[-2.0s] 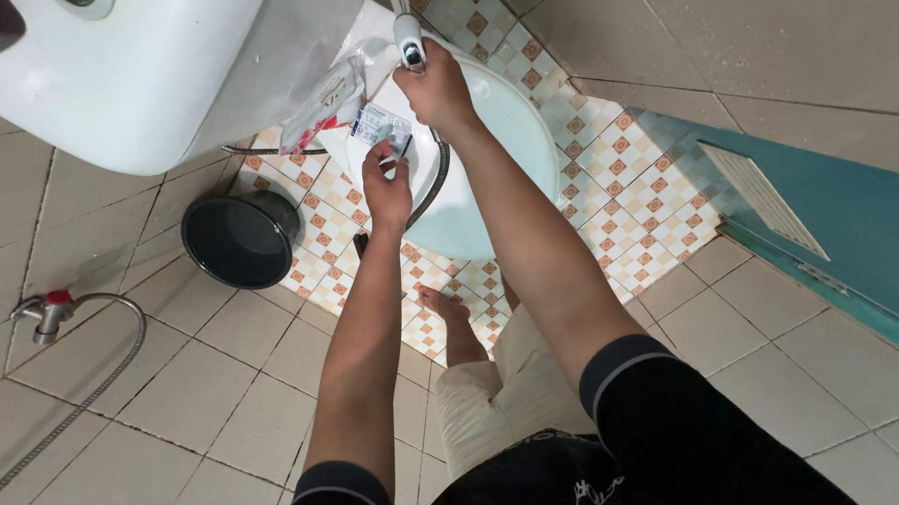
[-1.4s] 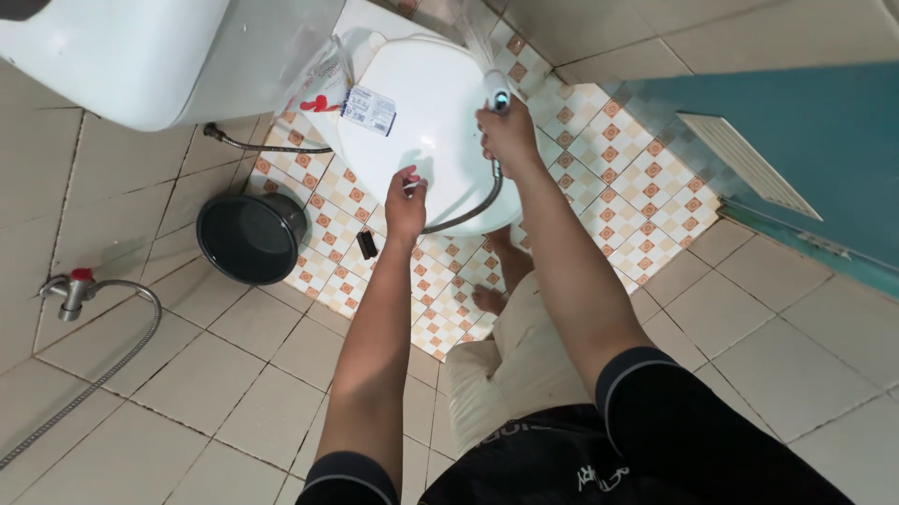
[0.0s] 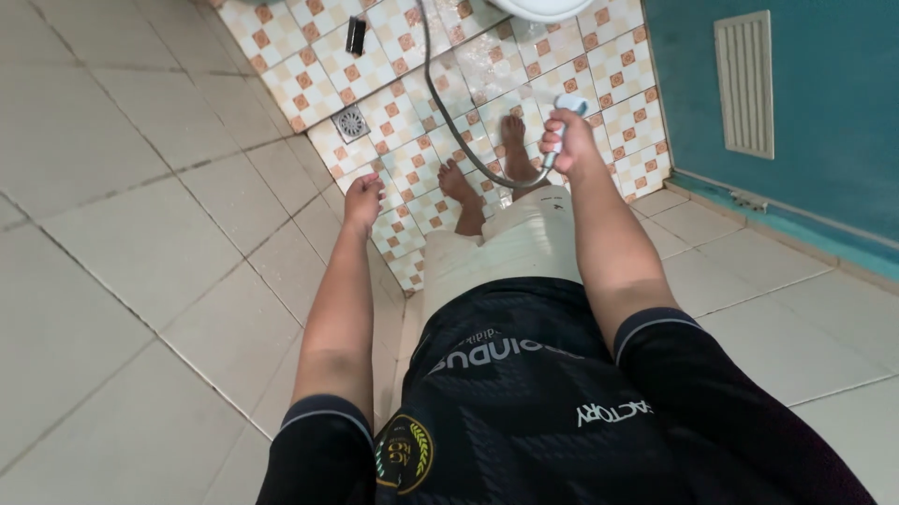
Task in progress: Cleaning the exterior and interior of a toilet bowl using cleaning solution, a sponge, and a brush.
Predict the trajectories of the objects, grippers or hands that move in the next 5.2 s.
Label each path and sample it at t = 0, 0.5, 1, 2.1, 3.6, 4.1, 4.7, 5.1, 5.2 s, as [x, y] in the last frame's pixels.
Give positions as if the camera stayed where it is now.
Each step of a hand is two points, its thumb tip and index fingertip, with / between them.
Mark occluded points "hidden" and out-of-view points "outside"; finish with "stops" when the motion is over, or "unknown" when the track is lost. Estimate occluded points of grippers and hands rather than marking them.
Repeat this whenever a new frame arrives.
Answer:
white bidet sprayer with hose: [567, 111] [389, 218] [375, 192] [390, 189] [300, 7] outside [319, 100] [352, 99] [365, 83]
left hand: [380, 182]/[379, 176] [373, 207]/[382, 202] [368, 153]/[378, 162] [330, 247]/[334, 242] [227, 187]/[232, 188] [222, 202]/[229, 202] [285, 121]/[301, 121] [349, 107]/[359, 105] [353, 98]/[359, 101]
right hand: [554, 110]/[557, 113] [395, 239]/[403, 236] [381, 216]/[382, 211] [410, 197]/[406, 193] [299, 27]/[302, 22] outside [301, 112]/[313, 117] [358, 60]/[354, 83] [385, 39]/[364, 66]

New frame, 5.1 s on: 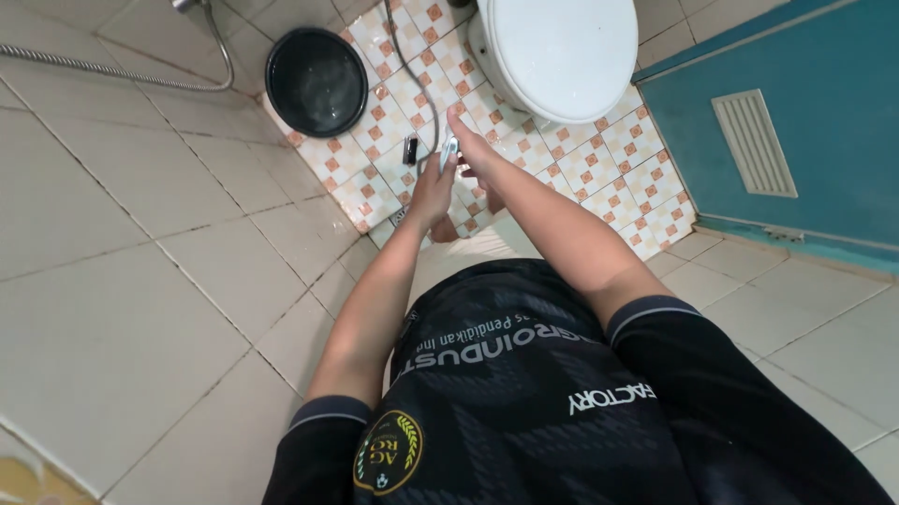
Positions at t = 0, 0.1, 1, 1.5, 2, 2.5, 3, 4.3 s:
white bidet sprayer with hose: [449, 149] [457, 130] [529, 78] [564, 17] [549, 22] [446, 42] [455, 29] outside
left hand: [454, 155]/[456, 153] [454, 146]/[454, 149] [523, 93]/[517, 83] [567, 34]/[557, 26] [558, 34]/[543, 33] [464, 43]/[452, 62] [468, 32]/[454, 35] outside
right hand: [452, 110]/[443, 135] [466, 84]/[448, 116] [550, 50]/[533, 53] outside outside outside outside outside

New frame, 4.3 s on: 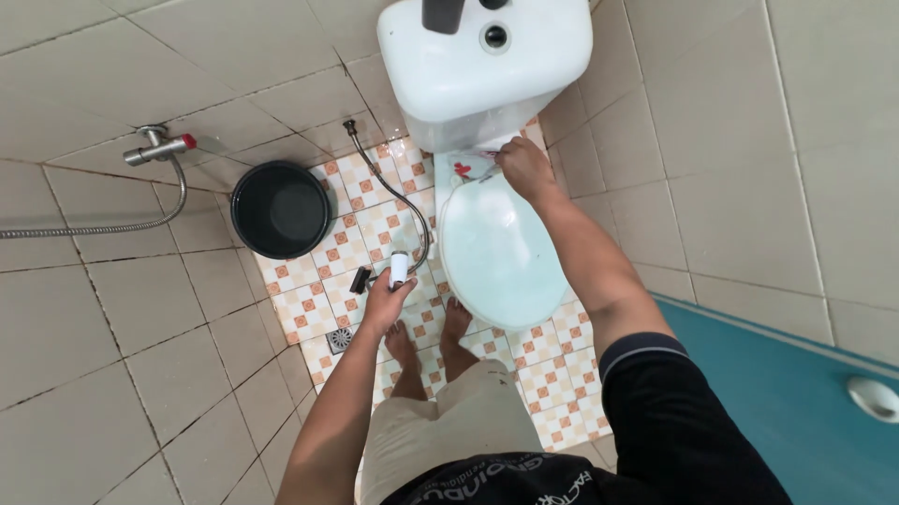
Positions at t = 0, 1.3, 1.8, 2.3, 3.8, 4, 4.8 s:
white bidet sprayer with hose: [399, 268] [382, 249] [373, 245] [374, 250] [385, 226] [381, 208] [378, 248]
small white and blue sachet: [489, 171] [474, 270] [478, 264] stops
white and red Giv soap refill pouch: [480, 160] [517, 225] stops
dark pump bottle: [442, 14] [442, 14] [442, 14] [442, 14] [442, 14] [496, 106] [586, 257]
left hand: [414, 281]/[407, 275] [399, 253]/[395, 245] [387, 253]/[380, 241] [390, 263]/[382, 250] [402, 239]/[391, 216] [399, 225]/[391, 195] [387, 261]/[379, 243]
right hand: [507, 160]/[505, 164] [492, 274]/[492, 267] [469, 218]/[485, 192] unknown

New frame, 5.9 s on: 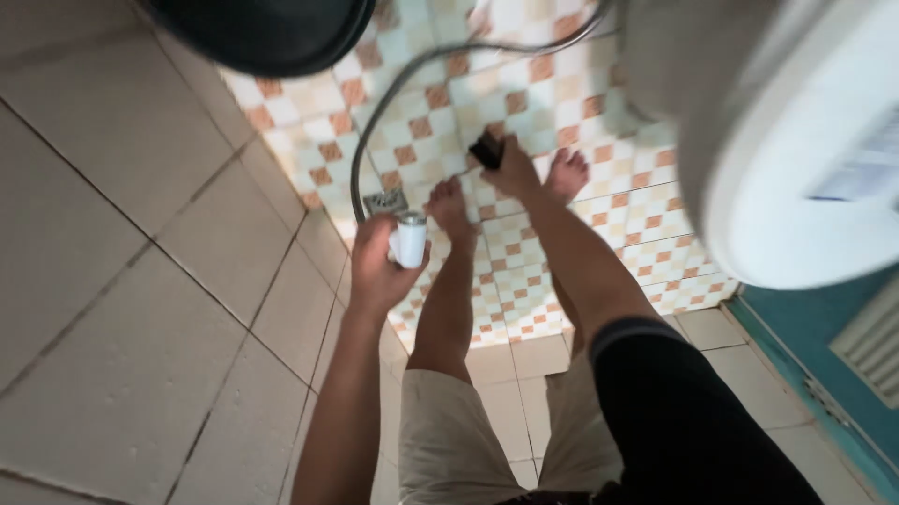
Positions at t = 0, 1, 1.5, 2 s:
white bidet sprayer with hose: [409, 240] outside outside [747, 502]
black scrub brush: [487, 150] outside [891, 329] [897, 249]
left hand: [429, 246]/[405, 226] outside outside outside/[761, 481]
right hand: [485, 170]/[502, 138] outside [793, 260]/[778, 245] outside

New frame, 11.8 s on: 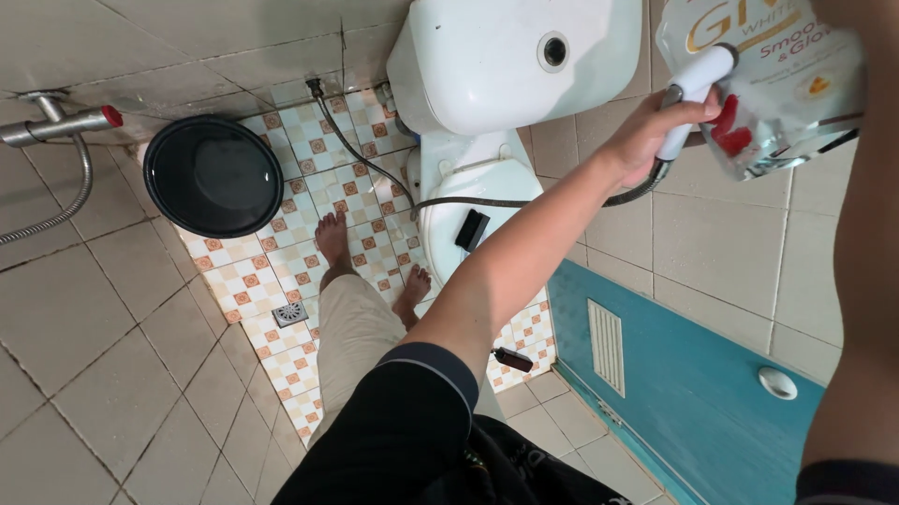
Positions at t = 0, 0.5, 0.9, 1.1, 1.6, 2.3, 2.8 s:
white bidet sprayer with hose: [701, 76] [705, 74] [698, 91] [657, 130] [558, 159] [497, 157] [501, 167]
white and red Giv soap refill pouch: hidden hidden [754, 86] [738, 102] [739, 125] [702, 173] [632, 181]
left hand: [710, 111]/[715, 111] [722, 105]/[731, 95] [709, 128]/[704, 108] [666, 161]/[665, 118] [577, 185]/[577, 164] [504, 182]/[496, 178] [507, 190]/[500, 182]

